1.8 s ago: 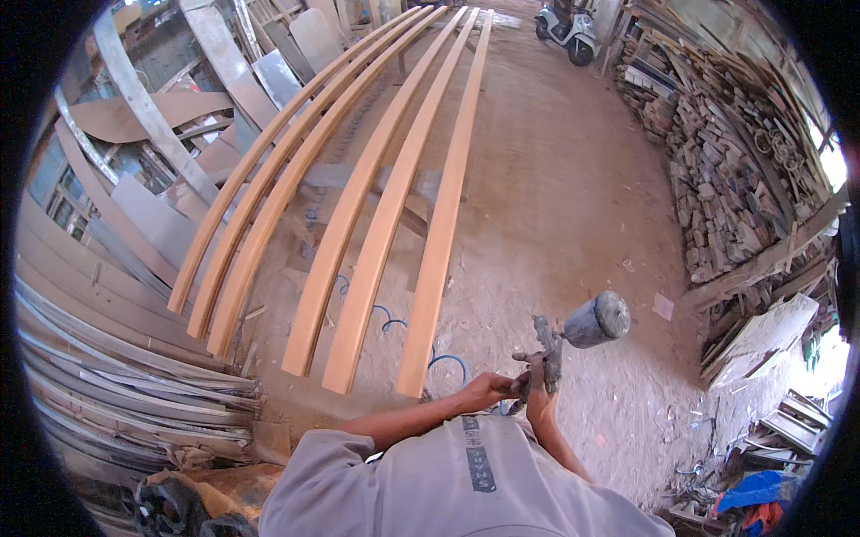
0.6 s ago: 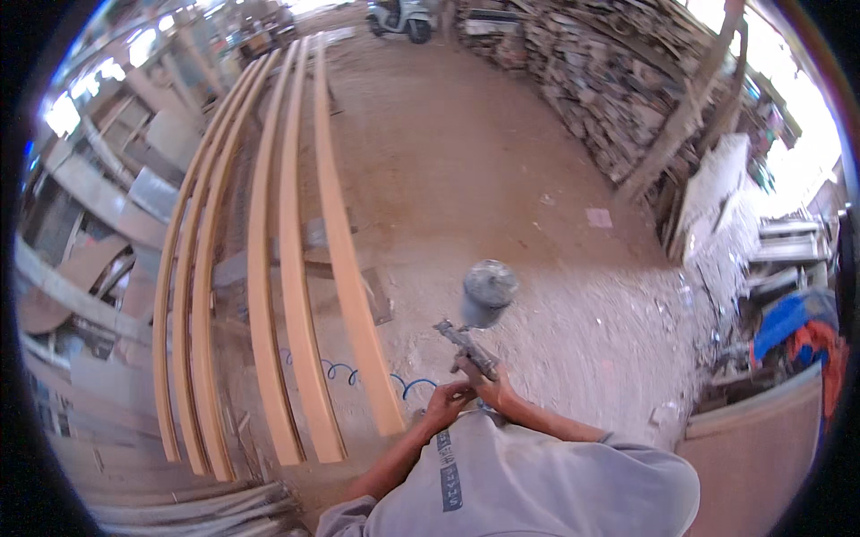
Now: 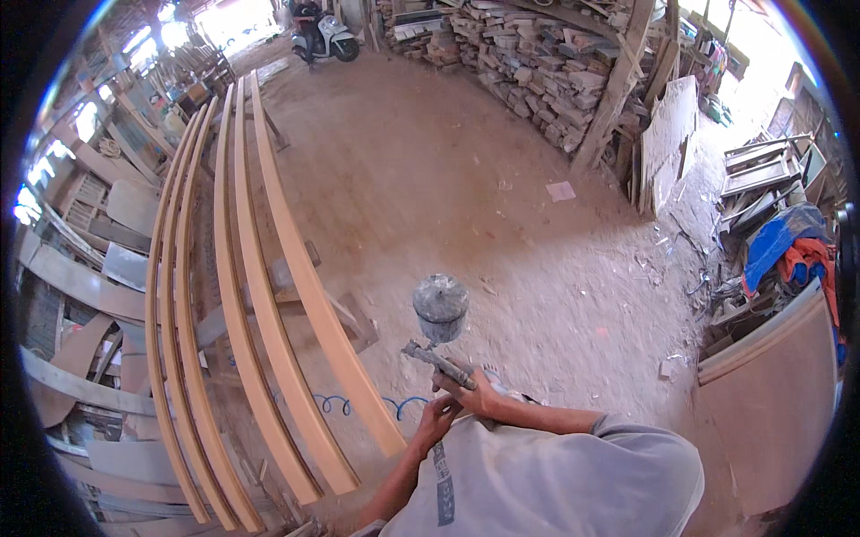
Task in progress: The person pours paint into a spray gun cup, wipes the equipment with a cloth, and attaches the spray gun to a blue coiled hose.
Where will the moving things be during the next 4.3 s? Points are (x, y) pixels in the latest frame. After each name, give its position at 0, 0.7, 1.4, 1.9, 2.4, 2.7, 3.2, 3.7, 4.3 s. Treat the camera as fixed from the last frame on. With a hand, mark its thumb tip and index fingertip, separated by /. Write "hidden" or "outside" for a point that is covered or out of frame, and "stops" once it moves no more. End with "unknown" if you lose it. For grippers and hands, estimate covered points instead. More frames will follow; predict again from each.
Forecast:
gray spray gun with paint cup: (439, 336) (432, 333) (433, 336) (440, 327) (430, 334) (430, 343) (423, 361) (384, 428) (308, 508)
blue coiled air hose: (347, 404) (350, 402) (347, 404) (345, 401) (389, 391) (392, 397) (412, 427) (408, 482) (405, 529)
left hand: (460, 406)/(461, 400) (459, 403)/(461, 400) (443, 402)/(440, 397) (449, 401)/(452, 398) (473, 398)/(474, 398) (491, 397)/(489, 402) (489, 443)/(484, 445) (481, 436)/(485, 436) (525, 456)/(526, 458)
right hand: (437, 380)/(438, 379) (434, 379)/(436, 376) (433, 380)/(432, 374) (440, 369)/(437, 369) (442, 378)/(437, 371) (451, 382)/(443, 376) (447, 393)/(447, 403) (424, 459)/(433, 461) (353, 534)/(354, 526)

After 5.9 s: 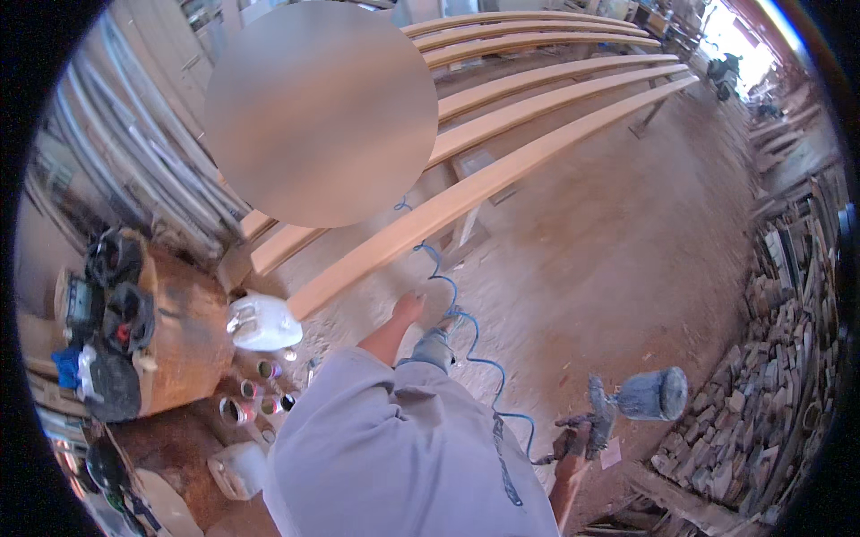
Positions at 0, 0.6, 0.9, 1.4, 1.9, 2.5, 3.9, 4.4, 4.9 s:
gray spray gun with paint cup: (622, 405) (657, 371) (654, 295) (575, 248) (536, 222) (550, 218) (547, 220) (554, 227) (532, 240)
blue coiled air hose: (465, 329) (471, 353) (479, 325) (440, 292) (428, 268) (447, 267) (450, 267) (454, 281) (410, 306)
left hand: (425, 297)/(419, 294) (420, 287)/(422, 277) (426, 297)/(421, 292) (436, 302)/(430, 300) (432, 284)/(424, 286) (435, 271)/(427, 272) (440, 274)/(432, 270) (440, 287)/(433, 287) (415, 328)/(408, 327)
right hand: (586, 425)/(574, 422) (622, 372)/(615, 372) (622, 315)/(618, 319) (577, 292)/(572, 284) (542, 272)/(541, 261) (546, 259)/(546, 260) (544, 257)/(541, 255) (547, 265)/(544, 259) (546, 284)/(541, 274)

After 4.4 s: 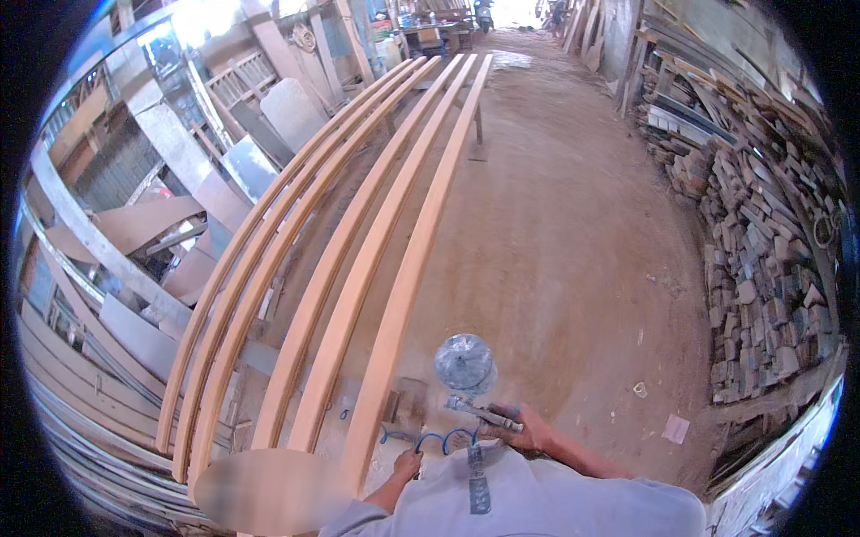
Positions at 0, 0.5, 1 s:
gray spray gun with paint cup: (468, 385) (456, 408) (451, 467)
blue coiled air hose: (427, 438) (409, 480) (412, 499)
left hand: (420, 454)/(415, 454) (427, 495)/(422, 496) (434, 512)/(418, 510)
right hand: (484, 434)/(480, 419) (497, 438)/(488, 427) (509, 474)/(490, 463)

